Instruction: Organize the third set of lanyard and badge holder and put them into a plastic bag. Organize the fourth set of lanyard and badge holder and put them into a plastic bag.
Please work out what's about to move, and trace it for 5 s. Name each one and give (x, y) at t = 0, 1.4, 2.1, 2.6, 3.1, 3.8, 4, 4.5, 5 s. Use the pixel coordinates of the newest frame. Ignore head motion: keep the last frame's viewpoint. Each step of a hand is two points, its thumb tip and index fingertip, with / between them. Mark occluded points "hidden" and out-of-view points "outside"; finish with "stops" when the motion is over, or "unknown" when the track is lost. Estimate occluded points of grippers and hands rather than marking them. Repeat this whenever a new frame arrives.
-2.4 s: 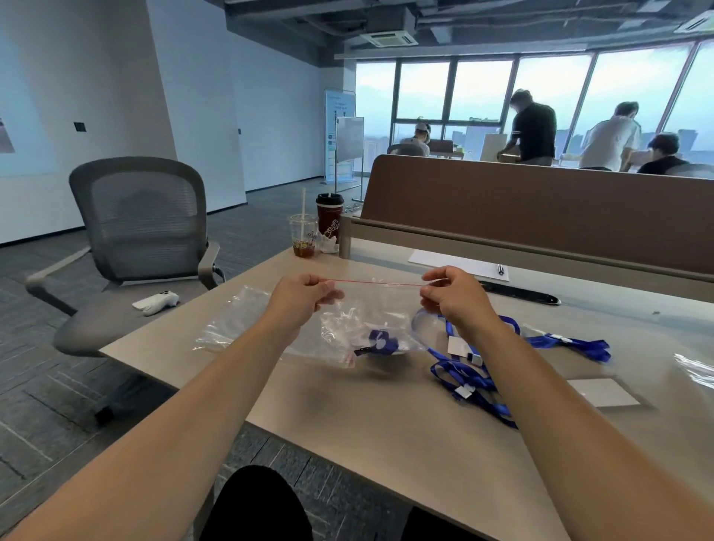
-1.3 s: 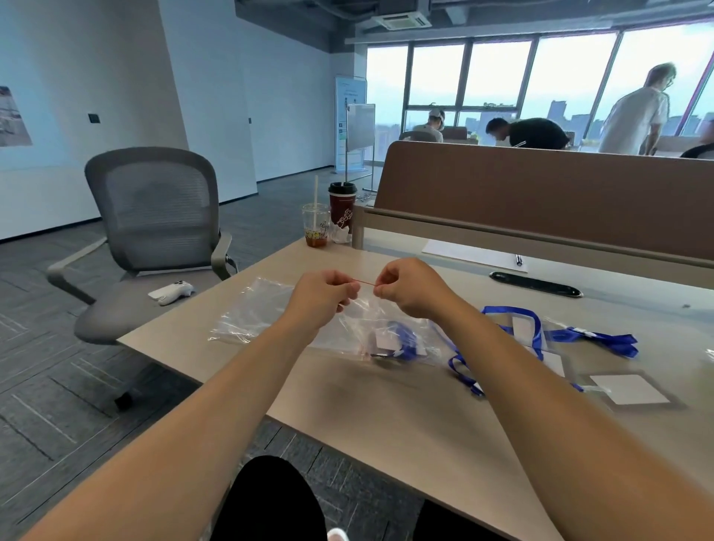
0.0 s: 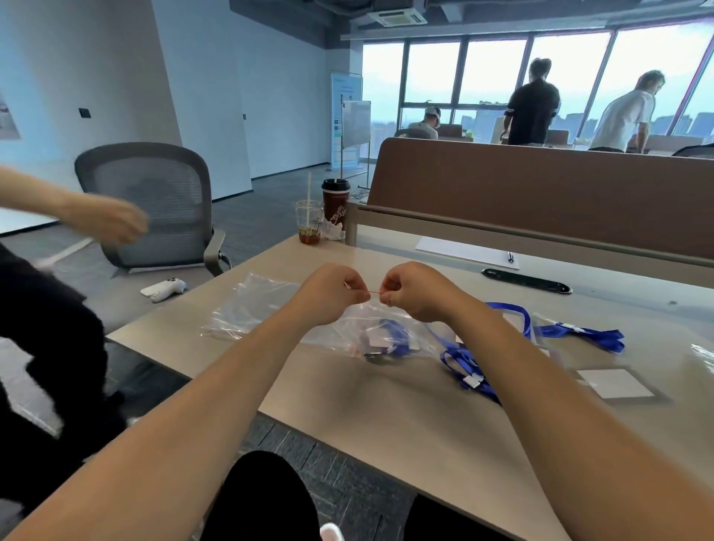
clear zip bag containing a blue lanyard and badge holder: (382, 330) (384, 327) (384, 314) (427, 265) (646, 294) outside outside outside outside
left hand: (369, 291)/(365, 291) (374, 291)/(377, 294) (336, 276)/(333, 285) (368, 201)/(374, 206) (584, 179)/(590, 184) outside outside outside outside
right hand: (380, 294)/(378, 296) (424, 295)/(423, 298) (445, 271)/(444, 280) (512, 202)/(509, 210) outside outside outside outside outside

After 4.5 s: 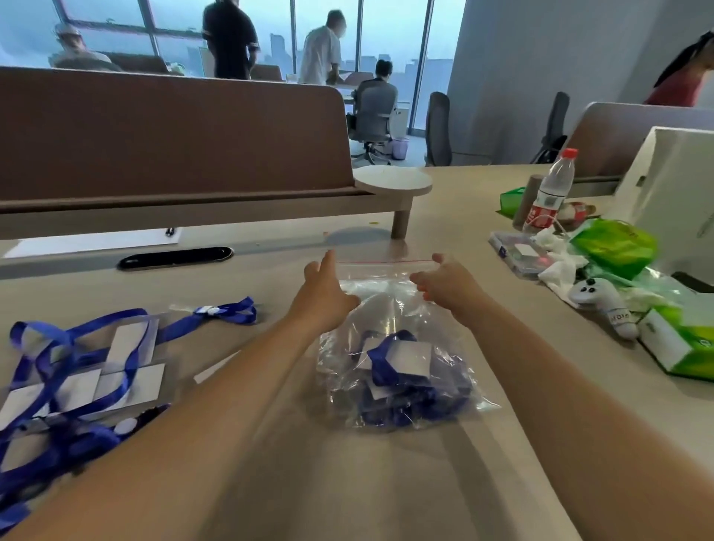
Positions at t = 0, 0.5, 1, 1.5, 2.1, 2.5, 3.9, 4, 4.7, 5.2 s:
clear zip bag containing a blue lanyard and badge holder: (390, 340) (393, 349) (388, 361) stops
blue lanyard with clear badge holder: (218, 367) (218, 367) (218, 367) (234, 371) (220, 348) (128, 324) (94, 321) (97, 320) (101, 318) (81, 318)
left hand: (359, 295)/(332, 245) (351, 300)/(346, 282) (230, 344)/(227, 344) (228, 398)/(229, 377) (206, 352)/(194, 352) (96, 329)/(97, 331) (5, 313)/(40, 315) (19, 303)/(49, 325) (79, 340)/(49, 320) (14, 339)/(12, 340)
right hand: (411, 277)/(433, 257) (407, 267)/(417, 253) (279, 306)/(285, 294) (258, 323)/(257, 326) (260, 320)/(256, 322) (175, 359)/(177, 376) (108, 290)/(107, 293) (104, 292)/(108, 297) (104, 295)/(104, 302) (116, 308)/(103, 294)

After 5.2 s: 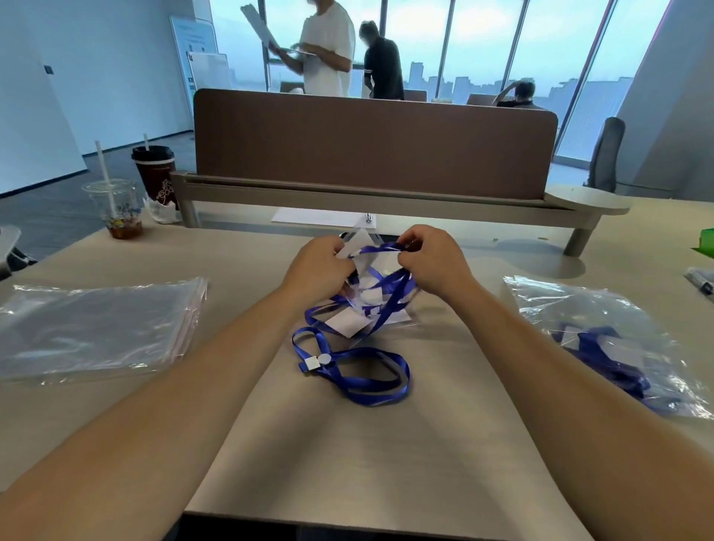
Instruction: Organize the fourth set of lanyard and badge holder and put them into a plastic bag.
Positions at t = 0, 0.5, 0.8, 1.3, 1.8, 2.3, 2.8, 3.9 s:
blue lanyard with clear badge holder: (370, 259) (365, 237) (364, 237) (367, 239) (356, 247) (368, 280) (375, 271) (379, 289)
left hand: (350, 261)/(352, 260) (331, 247)/(331, 238) (332, 244)/(331, 240) (345, 247)/(344, 249) (340, 256)/(337, 252) (355, 286)/(347, 265) (357, 268)/(346, 261) (366, 270)/(361, 274)
right hand: (402, 255)/(396, 244) (433, 229)/(425, 240) (430, 236)/(423, 257) (424, 205)/(411, 226) (426, 249)/(429, 258) (396, 264)/(395, 265) (403, 266)/(401, 269) (385, 247)/(390, 250)

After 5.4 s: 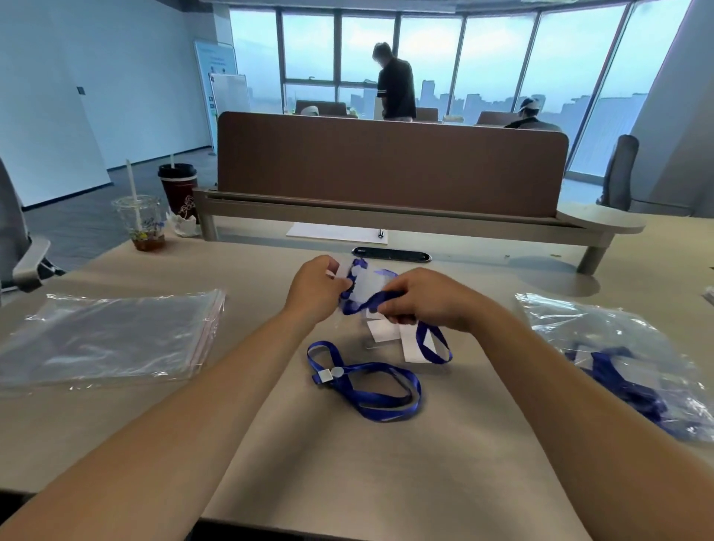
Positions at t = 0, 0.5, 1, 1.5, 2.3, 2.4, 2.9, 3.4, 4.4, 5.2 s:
blue lanyard with clear badge holder: (369, 289) (393, 309) (388, 277) (373, 268) (383, 295) (382, 300) (349, 297) (277, 298) (261, 300) (304, 296)
clear zip bag with red seal: (114, 337) (114, 337) (114, 337) (114, 337) (114, 337) (114, 337) (114, 337) (99, 337) (97, 340) (159, 325)
left hand: (347, 276)/(341, 269) (371, 299)/(378, 290) (368, 266)/(370, 260) (353, 254)/(357, 250) (372, 303)/(379, 292) (377, 314)/(380, 296) (297, 289)/(302, 292) (207, 308)/(205, 316) (185, 322)/(179, 327) (243, 327)/(231, 323)
right hand: (379, 306)/(379, 312) (400, 267)/(400, 266) (395, 304)/(387, 291) (382, 299)/(365, 307) (390, 286)/(377, 291) (392, 293)/(382, 295) (358, 295)/(356, 292) (284, 301)/(278, 301) (271, 298)/(267, 299) (311, 290)/(306, 291)

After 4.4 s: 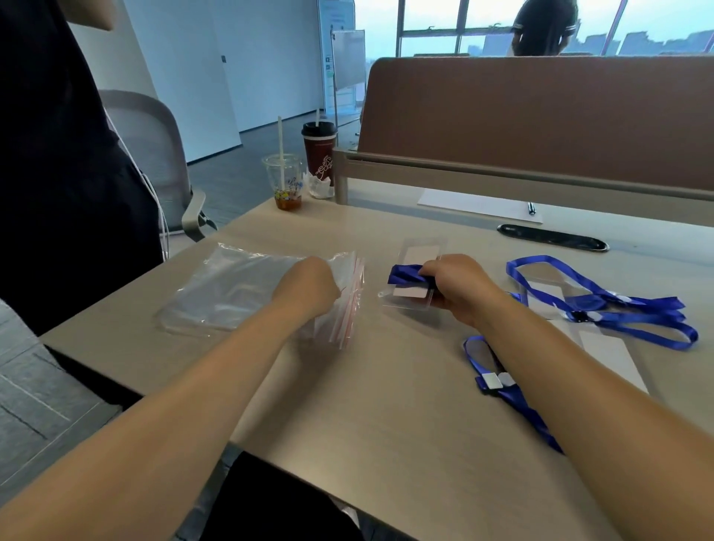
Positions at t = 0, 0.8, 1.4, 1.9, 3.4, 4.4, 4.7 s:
blue lanyard with clear badge holder: (413, 277) (464, 280) (462, 284) (458, 291) (447, 303) (438, 303) (441, 310)
clear zip bag with red seal: (257, 293) (313, 290) (341, 291) (340, 296) (364, 301) (360, 300) (369, 303)
left hand: (333, 289)/(327, 293) (395, 304)/(385, 298) (416, 301)/(405, 297) (404, 299)/(406, 304) (416, 296)/(420, 301) (414, 292)/(416, 295) (419, 289)/(422, 292)
right hand: (424, 276)/(420, 276) (475, 273)/(468, 274) (470, 283)/(465, 280) (465, 293)/(466, 299) (471, 300)/(462, 292) (492, 267)/(462, 289) (472, 267)/(463, 297)

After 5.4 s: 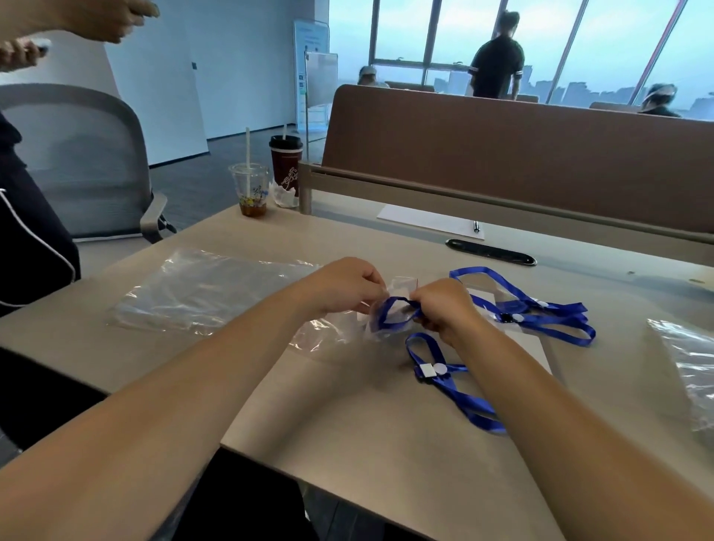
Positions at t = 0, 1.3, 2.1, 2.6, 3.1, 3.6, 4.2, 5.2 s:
blue lanyard with clear badge holder: (395, 312) (395, 284) (376, 297) (379, 321) (379, 324) (374, 319) (374, 323) (377, 324)
clear zip bag with red seal: (340, 318) (381, 288) (393, 264) (383, 301) (379, 305) (375, 298) (375, 306) (379, 310)
left hand: (386, 295)/(384, 296) (353, 262)/(342, 245) (345, 194)/(348, 198) (350, 254)/(345, 260) (342, 259)/(344, 269) (344, 235)/(350, 242) (350, 249)/(356, 257) (348, 249)/(355, 258)
right hand: (415, 297)/(411, 307) (444, 253)/(436, 258) (454, 209)/(483, 206) (433, 263)/(436, 266) (411, 261)/(423, 249) (391, 257)/(396, 257) (365, 257)/(366, 259) (365, 260)/(366, 268)

